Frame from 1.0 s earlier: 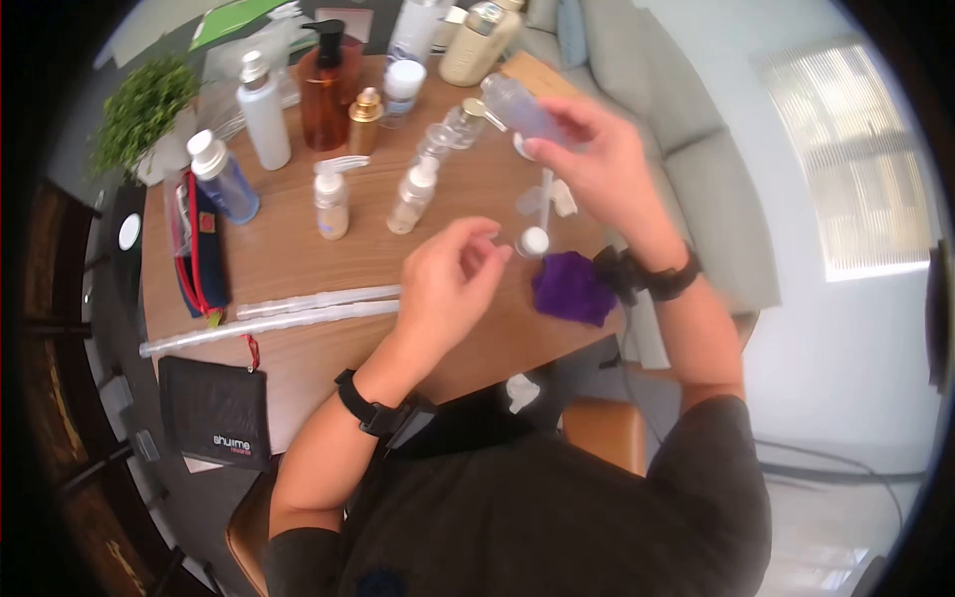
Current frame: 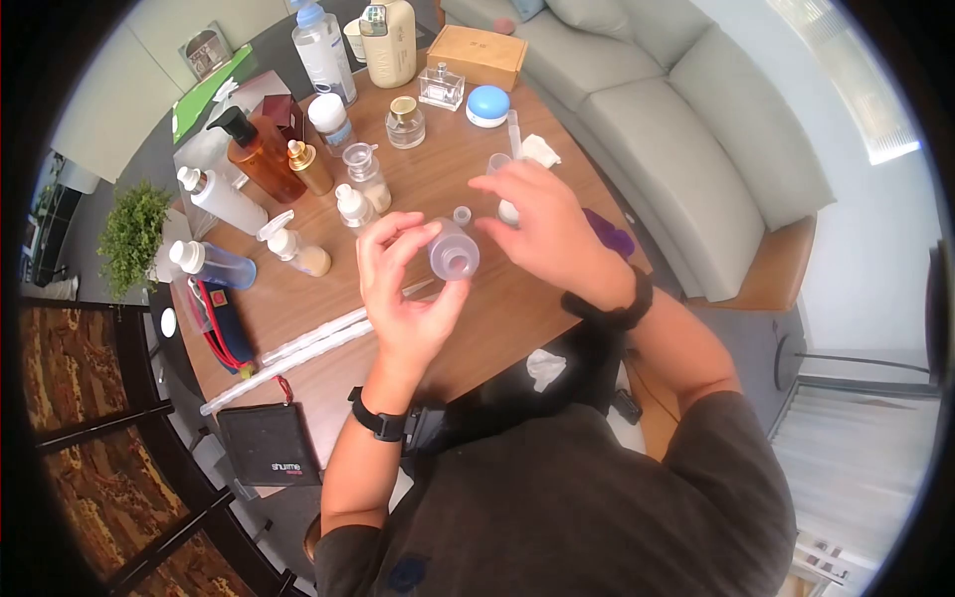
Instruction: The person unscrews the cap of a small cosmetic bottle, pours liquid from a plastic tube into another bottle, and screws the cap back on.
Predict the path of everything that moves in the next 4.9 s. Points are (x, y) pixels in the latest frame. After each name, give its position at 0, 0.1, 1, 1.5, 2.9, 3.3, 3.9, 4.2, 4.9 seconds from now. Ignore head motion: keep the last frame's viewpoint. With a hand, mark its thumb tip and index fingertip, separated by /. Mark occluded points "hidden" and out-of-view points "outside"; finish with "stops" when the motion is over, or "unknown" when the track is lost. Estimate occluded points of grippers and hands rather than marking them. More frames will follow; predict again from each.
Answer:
small translucent plastic bottle: (454, 254) (451, 252) (413, 136) (366, 134) (374, 111) (438, 199) (436, 228) (443, 233) (447, 234)
small clear bottle stopper cap: (463, 216) (463, 216) (463, 216) (463, 216) (463, 216) (463, 216) (463, 216) (464, 211) (469, 193)
left hand: (459, 264)/(433, 225) (460, 263)/(432, 225) (463, 243)/(425, 200) (463, 241)/(438, 208) (460, 238)/(437, 208) (453, 244)/(420, 207) (446, 245)/(420, 214) (456, 248)/(429, 218) (458, 250)/(431, 221)
right hand: (483, 225)/(476, 188) (478, 222)/(472, 191) (439, 161)/(422, 119) (408, 103)/(373, 104) (411, 102)/(378, 86) (445, 241)/(435, 201) (480, 222)/(472, 187) (463, 224)/(463, 212) (486, 197)/(467, 177)

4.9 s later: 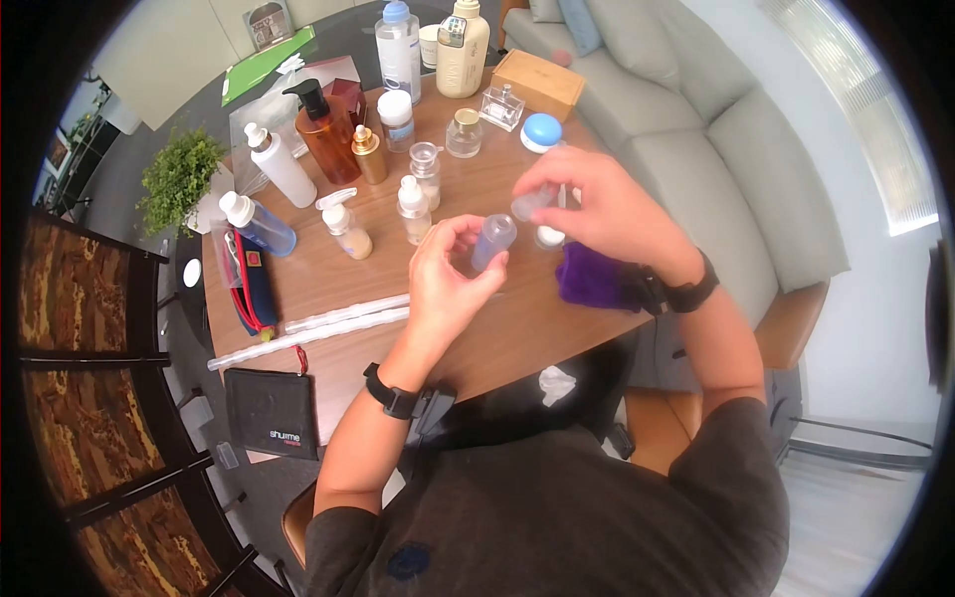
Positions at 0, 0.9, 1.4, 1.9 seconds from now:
small clear bottle stopper cap: (522, 207) (514, 232) (506, 231) (501, 220)
right hand: (538, 214)/(524, 192) (522, 239)/(516, 210) (512, 244)/(527, 221) (601, 230)/(610, 234)

